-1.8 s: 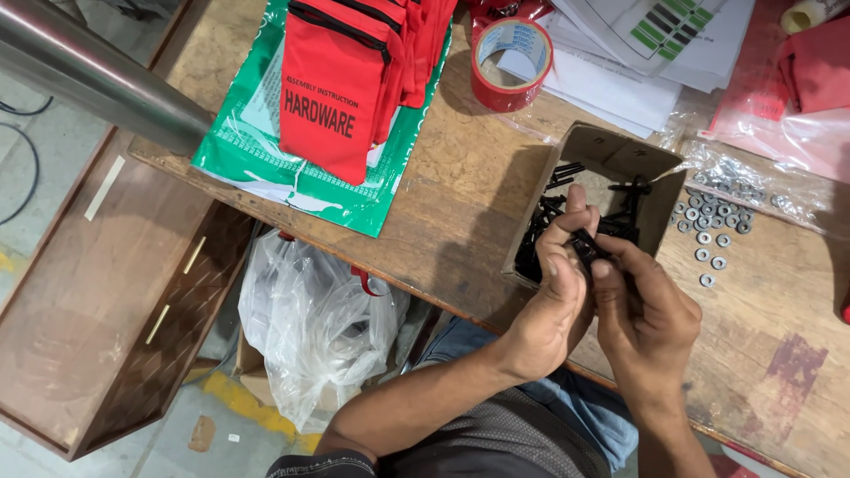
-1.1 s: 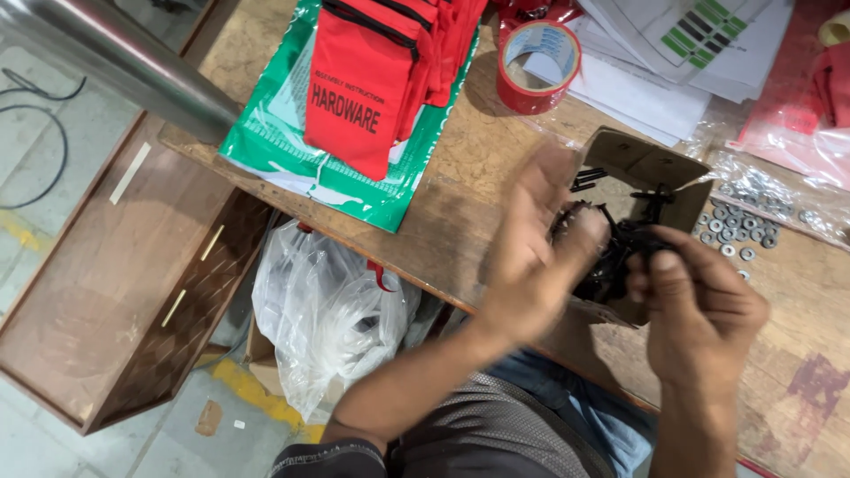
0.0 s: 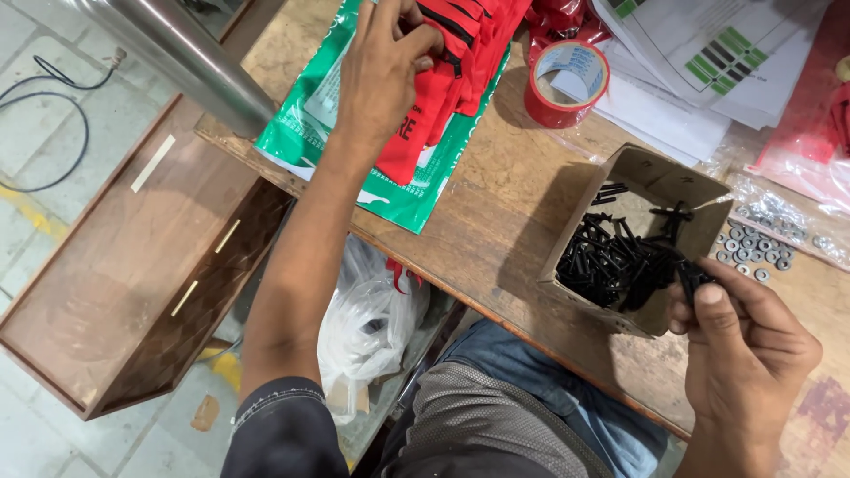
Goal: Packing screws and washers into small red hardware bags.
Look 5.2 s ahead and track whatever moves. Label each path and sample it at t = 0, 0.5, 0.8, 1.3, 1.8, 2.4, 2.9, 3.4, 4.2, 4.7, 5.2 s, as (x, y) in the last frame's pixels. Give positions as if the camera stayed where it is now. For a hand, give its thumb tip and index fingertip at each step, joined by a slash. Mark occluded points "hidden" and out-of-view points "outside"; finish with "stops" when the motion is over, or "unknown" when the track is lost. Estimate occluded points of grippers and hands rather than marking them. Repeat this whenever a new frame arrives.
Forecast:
red hardware zipper bag: (414, 104) (474, 134) (535, 233) (529, 232) (524, 229) (501, 232) (509, 247) (529, 264) outside stops
bunch of black screws: (691, 276) (700, 290) (693, 293) (568, 257) hidden hidden hidden hidden hidden hidden hidden
left hand: (422, 59)/(433, 47) (462, 121)/(483, 111) (535, 265)/(560, 260) (527, 269)/(549, 263) (520, 257)/(539, 261) (527, 262)/(543, 262) (505, 266)/(510, 277) (543, 286)/(526, 300) unknown
right hand: (711, 293)/(704, 273) (721, 308)/(715, 284) (720, 317)/(717, 289) (600, 272)/(580, 241) (577, 287)/(556, 251) (559, 246)/(554, 239) (578, 274)/(545, 259) (517, 348)/(541, 283) outside unknown

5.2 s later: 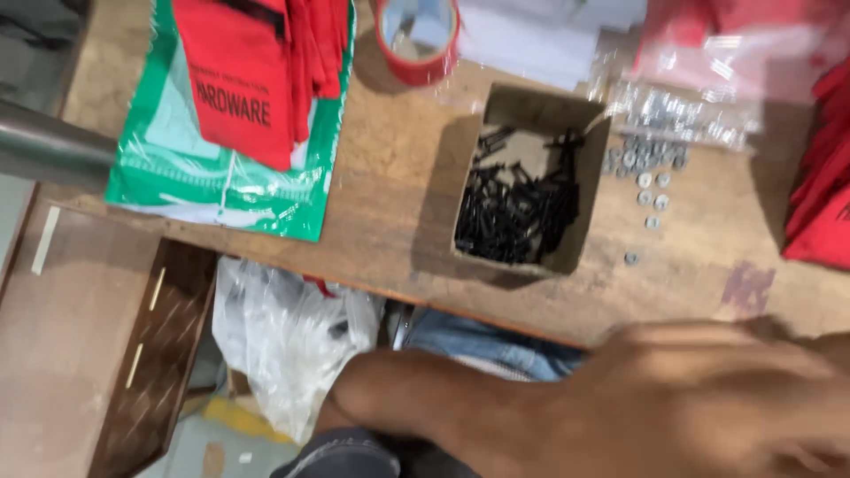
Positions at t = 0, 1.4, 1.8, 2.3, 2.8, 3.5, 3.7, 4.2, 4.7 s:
bunch of black screws: hidden hidden hidden (497, 206) (504, 208) (506, 205) (510, 200) (509, 217) (516, 214)

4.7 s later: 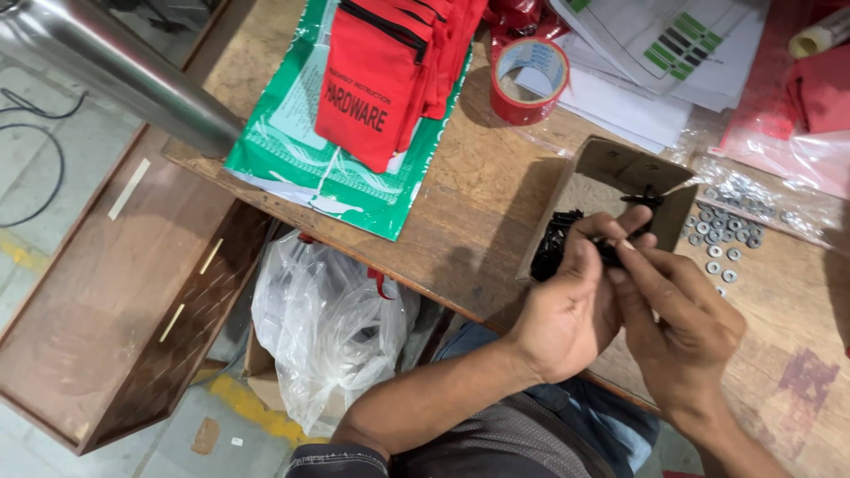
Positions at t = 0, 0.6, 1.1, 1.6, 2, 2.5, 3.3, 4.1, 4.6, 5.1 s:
red hardware zipper bag: (367, 88) (386, 92) (411, 59) outside outside outside outside outside stops
bunch of black screws: (608, 252) (729, 252) (771, 304) outside outside hidden hidden hidden hidden hidden
left hand: (577, 236)/(613, 229) (375, 49)/(386, 20) (366, 44)/(384, 30) outside outside (838, 402)/outside (787, 388)/outside (586, 320)/(606, 308) (539, 312)/(555, 298) (576, 286)/(582, 263)
right hand: (617, 274)/(626, 246) (744, 284)/(756, 265) (778, 338)/(794, 319) outside outside outside outside (751, 279)/(753, 262) (600, 244)/(602, 213) (622, 204)/(615, 185)

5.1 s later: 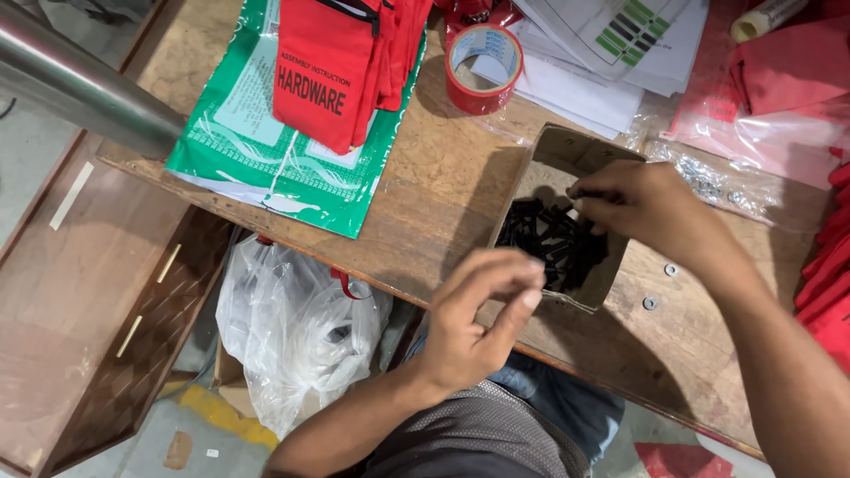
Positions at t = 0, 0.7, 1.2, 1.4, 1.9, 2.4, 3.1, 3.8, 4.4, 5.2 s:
bunch of black screws: hidden (561, 235) (499, 220) (508, 223) (532, 228) (533, 235) (551, 248) (550, 275) (560, 270) (552, 263)
left hand: (539, 299)/(544, 276) (515, 205)/(574, 198) (455, 204)/(511, 177) (464, 207)/(520, 184) (476, 209)/(536, 196) (480, 212)/(546, 200) (494, 217)/(567, 215) (489, 230)/(560, 207) (510, 239)/(550, 201) (498, 222)/(560, 205)
right hand: (586, 207)/(579, 188) (595, 216)/(574, 159) (593, 202)/(571, 181) (595, 196)/(582, 182) (563, 202)/(557, 186) (599, 210)/(589, 191) (618, 226)/(604, 207) (556, 323)/(534, 253) (569, 303)/(553, 255) (584, 261)/(581, 227)

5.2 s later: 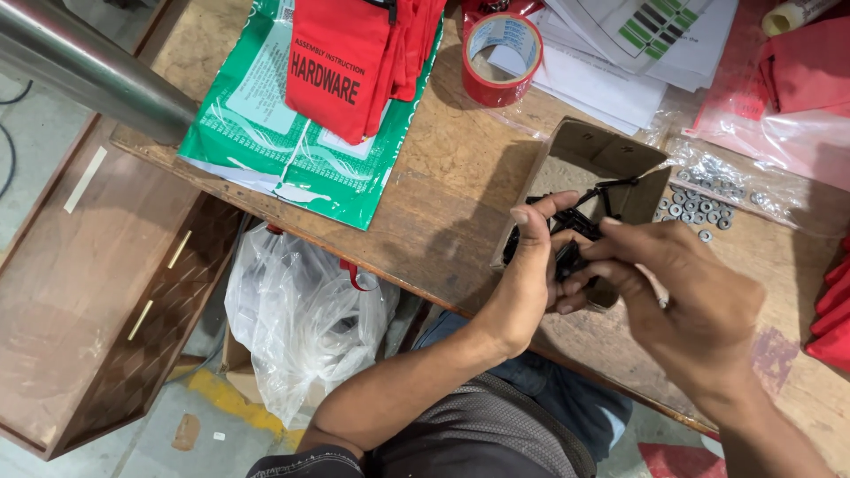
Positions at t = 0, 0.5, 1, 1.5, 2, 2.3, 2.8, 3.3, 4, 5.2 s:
red hardware zipper bag: (335, 66) (335, 66) (335, 66) (335, 66) (335, 66) (357, 70) (355, 68) (508, 223) (512, 231) (499, 171)
bunch of black screws: (568, 259) (570, 269) (576, 267) (601, 248) (622, 231) (658, 247) (667, 262) (652, 263) (549, 220) hidden
left hand: (515, 214)/(578, 199) (529, 234)/(562, 192) (550, 237)/(557, 190) (546, 243)/(574, 189) (513, 202)/(526, 151) (340, 8)/outside (325, 16)/outside (485, 218)/(523, 214) (502, 226)/(526, 225) (453, 178)/(478, 173)
right hand: (603, 258)/(602, 222) (598, 284)/(574, 235) (590, 292)/(572, 244) (583, 288)/(573, 249) (653, 239)/(653, 217) (698, 243)/(694, 233) (707, 263)/(702, 251) (702, 266)/(698, 242) (572, 227)/(570, 207) (567, 275)/(585, 235)

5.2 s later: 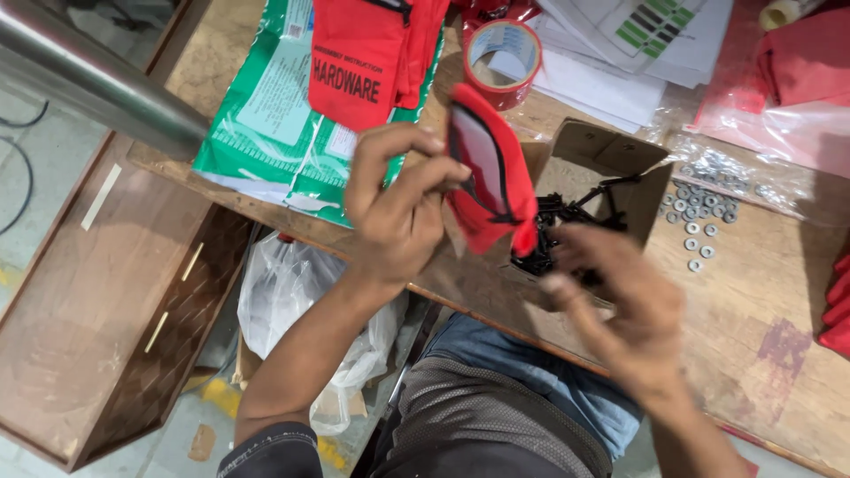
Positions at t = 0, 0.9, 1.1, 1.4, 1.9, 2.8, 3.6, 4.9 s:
red hardware zipper bag: (489, 173) outside outside outside stops
bunch of black screws: hidden hidden hidden hidden hidden (559, 182) (574, 210) (581, 219)
left hand: (445, 181)/(468, 175) (732, 354)/(791, 362) (670, 339)/(715, 342) (574, 295)/(608, 292) (496, 248)/(495, 237) (476, 244)/(471, 227) (531, 193)/(576, 183) (549, 201)/(596, 182)
right hand: (562, 271)/(577, 230) outside outside outside (567, 226)/(569, 169) (557, 195)/(557, 171) (599, 205)/(593, 179) (662, 240)/(680, 211)

